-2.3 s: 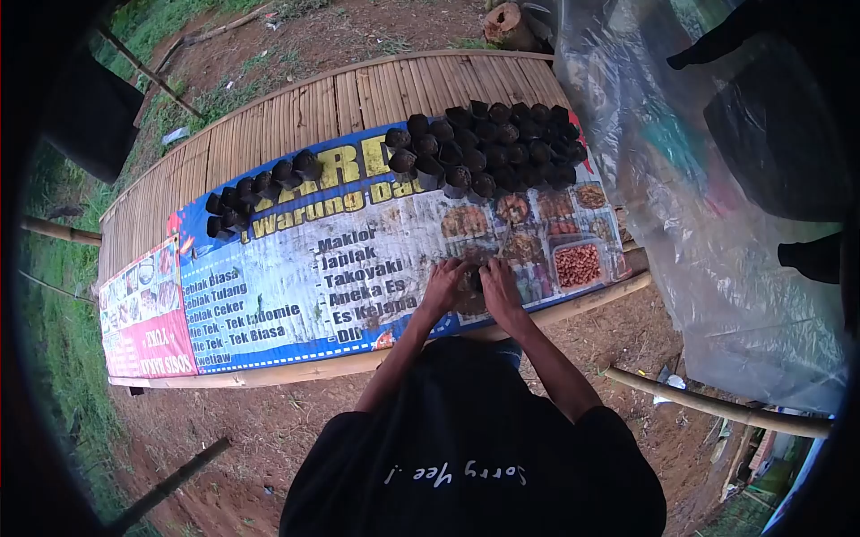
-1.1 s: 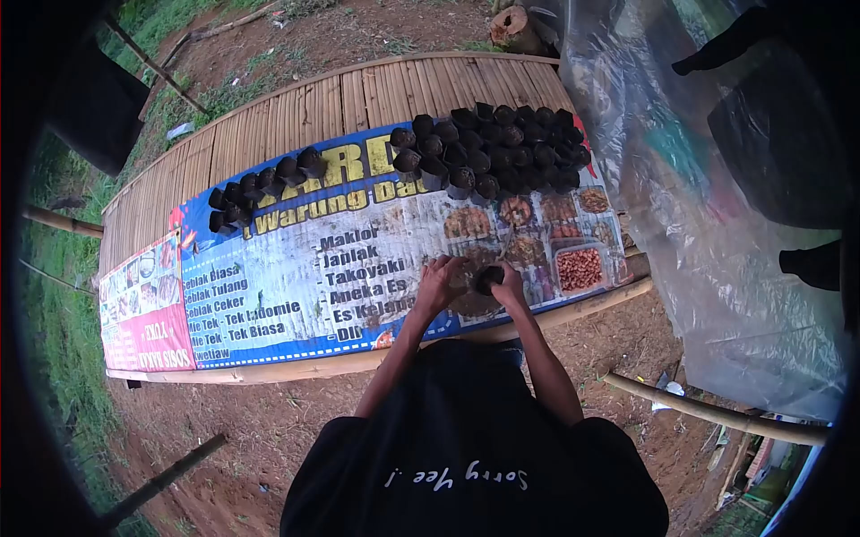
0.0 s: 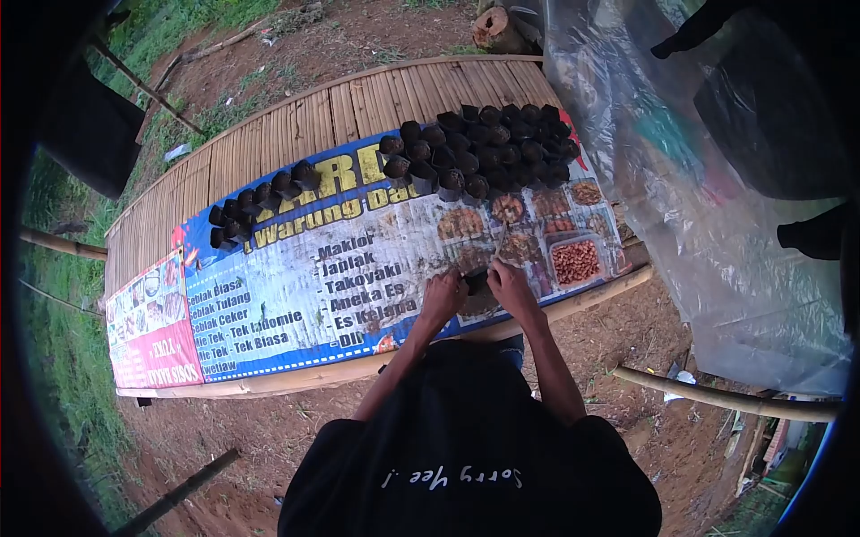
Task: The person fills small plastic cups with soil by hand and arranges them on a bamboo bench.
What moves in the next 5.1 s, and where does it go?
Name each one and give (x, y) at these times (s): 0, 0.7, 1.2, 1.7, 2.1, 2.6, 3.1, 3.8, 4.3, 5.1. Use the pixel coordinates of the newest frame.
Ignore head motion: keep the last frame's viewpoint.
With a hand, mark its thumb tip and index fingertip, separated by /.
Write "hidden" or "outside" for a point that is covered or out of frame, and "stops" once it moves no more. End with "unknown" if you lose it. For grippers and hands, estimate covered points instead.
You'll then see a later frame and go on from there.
right hand: (490, 274)/(494, 271) (489, 283)/(497, 285) (485, 294)/(490, 293) (485, 293)/(490, 294) (480, 287)/(493, 287) (483, 288)/(489, 287) (484, 288)/(489, 286) (486, 291)/(490, 287) (486, 294)/(494, 299) (488, 283)/(493, 284)

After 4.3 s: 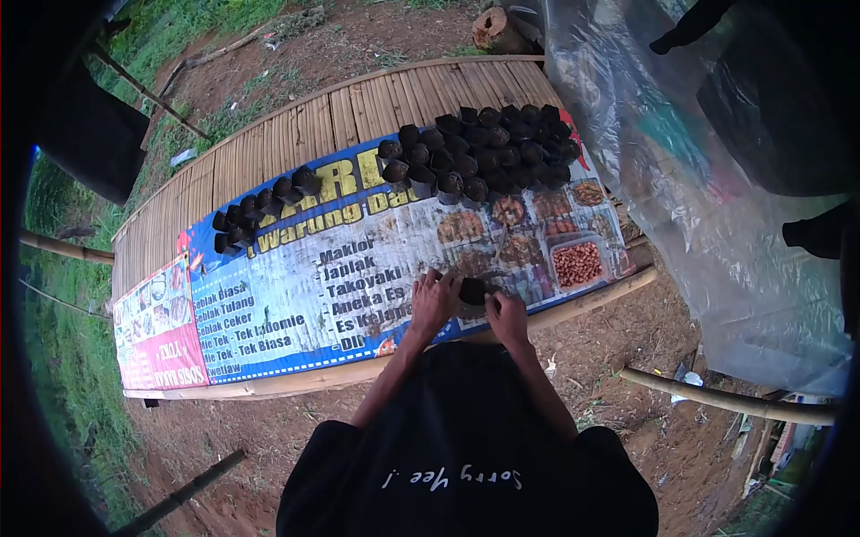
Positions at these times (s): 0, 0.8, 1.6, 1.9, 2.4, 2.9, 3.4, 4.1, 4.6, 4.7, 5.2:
small black plastic cup of soil: (473, 291) (470, 291) (473, 289) (473, 287) (478, 282) (473, 281) (477, 282) (480, 274) (482, 280) stops
right hand: (485, 298)/(494, 302) (487, 287)/(492, 288) (489, 290)/(494, 289) (487, 289)/(493, 287) (490, 286)/(495, 288) (485, 272)/(500, 268) (489, 274)/(495, 269) (490, 279)/(497, 283) (487, 291)/(492, 293) (489, 289)/(494, 295) (496, 279)/(505, 280)

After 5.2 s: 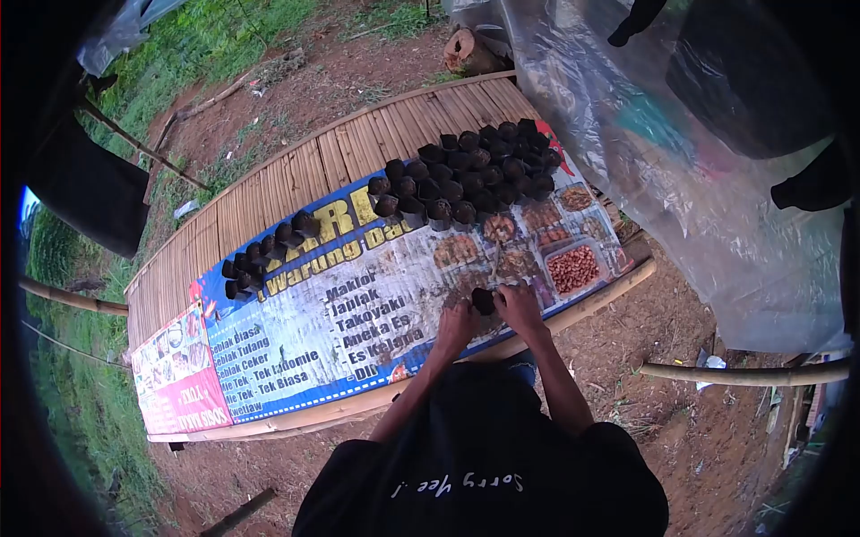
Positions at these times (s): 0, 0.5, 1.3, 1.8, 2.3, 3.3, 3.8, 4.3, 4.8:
left hand: (476, 308)/(468, 309) (469, 305)/(466, 300) (468, 303)/(469, 293) (470, 310)/(469, 299) (468, 305)/(459, 306) (461, 306)/(458, 306) (461, 306)/(458, 305) (456, 300)/(449, 308) (462, 311)/(458, 311)
right hand: (493, 295)/(503, 295) (494, 302)/(499, 301) (491, 303)/(496, 304) (490, 307)/(496, 304) (490, 308)/(500, 311) (488, 311)/(496, 312) (486, 311)/(493, 312) (488, 302)/(499, 305) (485, 301)/(493, 299)

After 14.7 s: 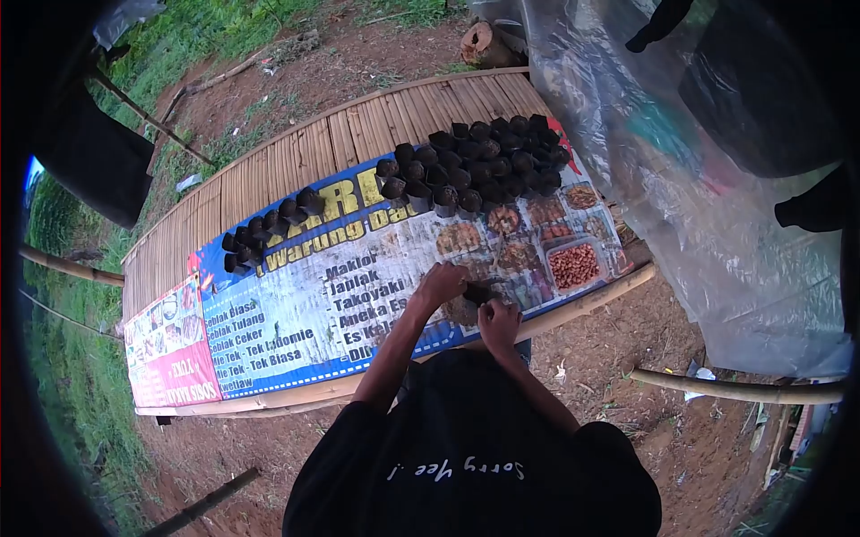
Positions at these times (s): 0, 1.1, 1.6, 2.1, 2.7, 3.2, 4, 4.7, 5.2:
small black plastic cup of soil: (477, 293) (477, 292) (478, 290) (480, 289) (482, 293) (485, 296) (454, 286) (323, 294) (280, 257)
left hand: (463, 282)/(462, 279) (463, 294)/(457, 290) (465, 292)/(464, 287) (466, 289)/(462, 287) (470, 294)/(463, 292) (463, 300)/(458, 290) (447, 301)/(437, 283) (322, 310)/(310, 295) (278, 273)/(267, 261)
right hand: (484, 306)/(487, 309) (492, 293)/(494, 295) (492, 293)/(495, 295) (492, 293)/(495, 293) (495, 293)/(498, 294) (502, 300)/(507, 286) (465, 297)/(461, 268) (332, 303)/(325, 282) (289, 269)/(290, 246)

